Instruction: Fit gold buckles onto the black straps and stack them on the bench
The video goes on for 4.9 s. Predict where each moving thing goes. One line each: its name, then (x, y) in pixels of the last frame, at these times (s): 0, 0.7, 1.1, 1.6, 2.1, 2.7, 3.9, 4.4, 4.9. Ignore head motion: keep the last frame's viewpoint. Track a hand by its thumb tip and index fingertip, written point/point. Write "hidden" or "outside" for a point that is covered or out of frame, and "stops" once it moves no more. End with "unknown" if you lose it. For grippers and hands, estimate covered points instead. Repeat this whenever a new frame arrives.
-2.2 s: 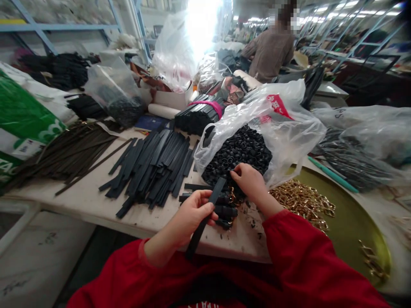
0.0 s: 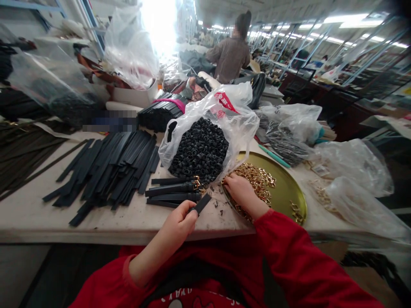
black strap: (195, 209) (180, 228) (182, 237) (189, 237) (188, 230) (184, 216) (176, 226) (182, 232) (176, 235)
gold buckle: (224, 181) (199, 217) (207, 216) (195, 225) (192, 222) (189, 212) hidden hidden (190, 225)
small black keeper loop: hidden hidden hidden hidden hidden hidden (197, 206) (197, 218) (196, 225)
left hand: (197, 211)/(200, 214) (198, 219)/(195, 224) (189, 228)/(191, 235) (198, 233)/(197, 238) (197, 226)/(194, 236) (196, 219)/(192, 214) (190, 213)/(192, 216) (198, 225)/(195, 234) (191, 227)/(190, 219)
right hand: (228, 184)/(226, 187) (195, 228)/(197, 215) (208, 215)/(209, 207) (201, 226)/(202, 232) (200, 224)/(200, 227) (204, 209)/(199, 225) (201, 208)/(204, 207) (197, 224)/(197, 216) (209, 213)/(198, 220)

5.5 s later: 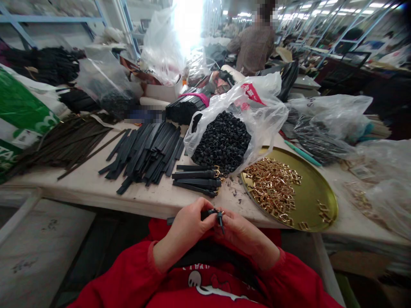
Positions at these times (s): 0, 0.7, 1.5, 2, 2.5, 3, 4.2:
black strap: (204, 215) (213, 210) (203, 204) (192, 183) stops
black strap: hidden hidden hidden (150, 155) (161, 197) (197, 222) (213, 208)
gold buckle: (222, 212) (231, 209) (222, 206) hidden hidden hidden hidden
small black keeper loop: (219, 216) (224, 208) hidden hidden hidden hidden hidden
small black keeper loop: hidden hidden hidden hidden hidden (218, 160) (219, 204)
left hand: (215, 215)/(212, 212) (218, 214)/(216, 212) (217, 210)/(217, 201) (165, 162)/(162, 161) (169, 156)/(165, 159) (209, 207)/(214, 197) (218, 212)/(220, 222)
right hand: (221, 217)/(215, 216) (219, 210)/(219, 209) (215, 202)/(210, 200) (208, 175)/(210, 173) (224, 162)/(222, 162) (220, 163)/(220, 162) (223, 206)/(223, 198)

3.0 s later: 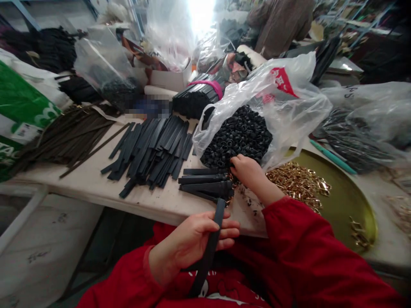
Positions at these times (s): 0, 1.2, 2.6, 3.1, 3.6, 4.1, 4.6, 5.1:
black strap: (209, 248) (229, 229) (226, 214) (232, 223) (231, 218) (224, 216) (226, 217) (225, 234)
gold buckle: hidden hidden (247, 218) (246, 224) (242, 229) (239, 227) (242, 215) (242, 223)
small black keeper loop: (232, 163) (236, 226) hidden hidden hidden hidden hidden hidden
left hand: (224, 230)/(230, 214) (234, 235)/(235, 245) (243, 218)/(239, 216) (246, 230)/(245, 223) (237, 224)/(236, 223) (235, 219)/(234, 223) (231, 223)/(230, 229) (230, 235)/(226, 244)
right hand: (234, 167)/(233, 166) (242, 231)/(241, 217) (253, 223)/(233, 210) (249, 227)/(237, 196) (246, 223)/(233, 195) (244, 234)/(233, 203) (246, 222)/(244, 212) (245, 225)/(242, 217)

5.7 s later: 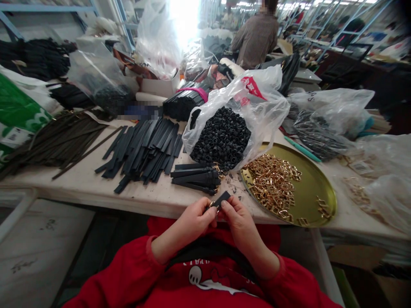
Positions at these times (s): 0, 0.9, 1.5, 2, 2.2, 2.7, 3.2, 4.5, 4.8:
black strap: (212, 207) (210, 194) (210, 165) (198, 183) (189, 192) (185, 201) (198, 242) (216, 243) (211, 218)
gold buckle: (211, 204) (212, 190) hidden hidden hidden (194, 200) (218, 237) hidden hidden
small black keeper loop: hidden hidden (229, 151) (211, 178) (204, 187) (200, 200) (218, 241) hidden hidden
left hand: (217, 208)/(214, 216) (218, 199)/(212, 195) (216, 164)/(217, 171) (208, 183)/(208, 193) (198, 191)/(202, 202) (195, 202)/(200, 194) (213, 237)/(206, 231) (220, 248)/(213, 266) (215, 224)/(208, 239)
right hand: (223, 202)/(220, 206) (217, 201)/(215, 203) (229, 153)/(229, 155) (214, 176)/(210, 174) (206, 186)/(200, 182) (199, 199)/(199, 195) (219, 244)/(219, 244) (228, 241)/(227, 243) (222, 218)/(220, 219)

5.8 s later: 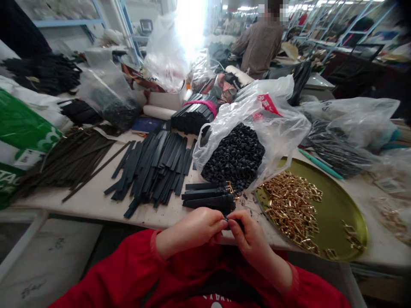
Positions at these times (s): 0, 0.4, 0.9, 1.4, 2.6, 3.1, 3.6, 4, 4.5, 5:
black strap: (222, 219) (208, 209) (200, 205) stops
black strap: hidden hidden (161, 174) (228, 233) (239, 228) (243, 233) (253, 231) (253, 226) (249, 243) (252, 244)
gold buckle: hidden hidden hidden hidden hidden hidden (282, 202) (280, 227) (272, 246) (273, 259)
left hand: (227, 220)/(221, 238) (202, 200)/(199, 199) (172, 186)/(169, 183) (230, 242)/(231, 244) (243, 228)/(241, 237) (250, 233)/(250, 241) (260, 229)/(257, 243) (269, 230)/(262, 233) (265, 248)/(259, 249) (267, 255)/(263, 255)
right hand: (232, 222)/(228, 223) (221, 212)/(227, 202) (231, 221)/(231, 209) (238, 215)/(233, 213) (266, 221)/(259, 212) (273, 221)/(271, 220) (283, 203)/(283, 206) (281, 226)/(283, 232) (274, 252)/(269, 228) (275, 267)/(269, 228)

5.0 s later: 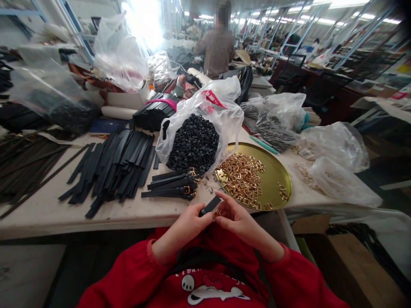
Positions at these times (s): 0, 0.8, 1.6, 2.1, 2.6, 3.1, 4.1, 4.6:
black strap: (204, 210) (206, 221) (197, 221) (196, 206) (189, 197) (188, 203) (187, 211) (189, 220)
gold buckle: (216, 215) (212, 215) (201, 216) (198, 204) (190, 196) (192, 199) (195, 208) (206, 213)
small black keeper loop: hidden hidden hidden hidden (200, 168) (201, 193) (198, 206) (202, 218)
left hand: (214, 214)/(213, 217) (211, 224)/(213, 230) (204, 220)/(202, 228) (202, 207)/(202, 201) (194, 195)/(195, 200) (195, 201)/(199, 206) (194, 208)/(194, 202) (199, 219)/(197, 219)
right hand: (216, 219)/(215, 194) (216, 214)/(218, 215) (207, 218)/(210, 221) (203, 198)/(204, 205) (203, 172)/(202, 174) (202, 190)/(205, 195) (205, 201)/(201, 205) (203, 215)/(207, 221)

